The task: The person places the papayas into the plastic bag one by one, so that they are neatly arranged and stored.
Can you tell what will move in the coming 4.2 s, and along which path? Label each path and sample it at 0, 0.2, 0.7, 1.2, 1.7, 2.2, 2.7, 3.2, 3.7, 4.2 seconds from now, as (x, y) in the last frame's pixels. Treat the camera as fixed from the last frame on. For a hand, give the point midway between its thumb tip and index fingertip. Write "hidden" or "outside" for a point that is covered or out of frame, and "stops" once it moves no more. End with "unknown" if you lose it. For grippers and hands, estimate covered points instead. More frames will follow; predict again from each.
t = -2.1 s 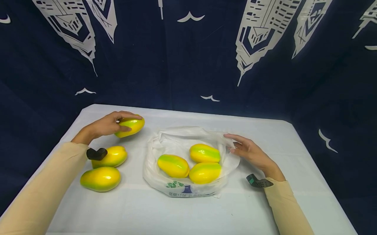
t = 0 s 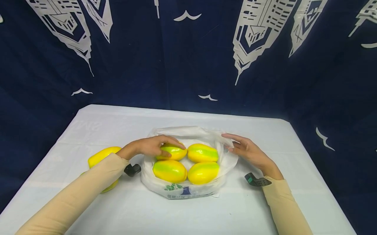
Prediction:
left hand: (181, 152) (181, 154) (182, 154) (181, 150) (172, 139) (152, 139) (127, 149) (118, 152) stops

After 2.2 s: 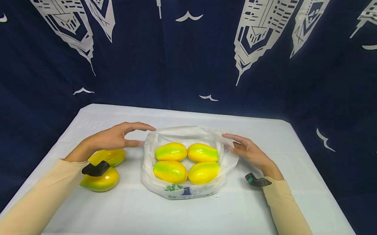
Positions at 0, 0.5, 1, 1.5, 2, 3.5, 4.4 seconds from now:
yellow-green papaya: (108, 157) (108, 157) (108, 157) (108, 157) (109, 157) (131, 137) (174, 131)
left hand: (153, 138) (129, 148) (119, 151) (118, 153) (119, 154) (139, 134) (184, 130)

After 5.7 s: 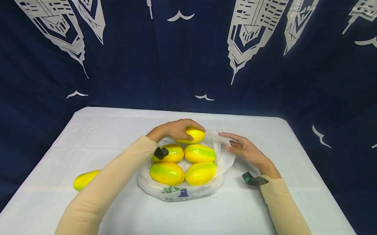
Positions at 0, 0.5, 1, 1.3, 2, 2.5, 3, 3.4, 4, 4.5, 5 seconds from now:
left hand: (202, 135) (206, 137) (206, 139) (206, 141) (203, 136) (191, 129) (169, 132) (153, 140) (125, 161) (98, 171) (96, 177)

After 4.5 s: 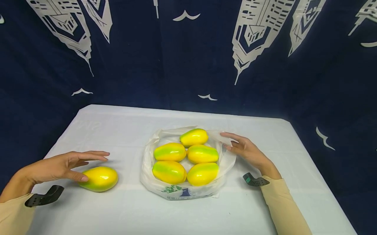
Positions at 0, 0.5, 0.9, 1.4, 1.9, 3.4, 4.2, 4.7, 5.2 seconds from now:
yellow-green papaya: (98, 179) (98, 179) (95, 179) (97, 179) (106, 162) (170, 128) (178, 130) (173, 132) (171, 133)
left hand: (103, 167) (100, 173) (104, 174) (105, 174) (114, 158) (178, 125) (186, 128) (181, 130) (178, 132)

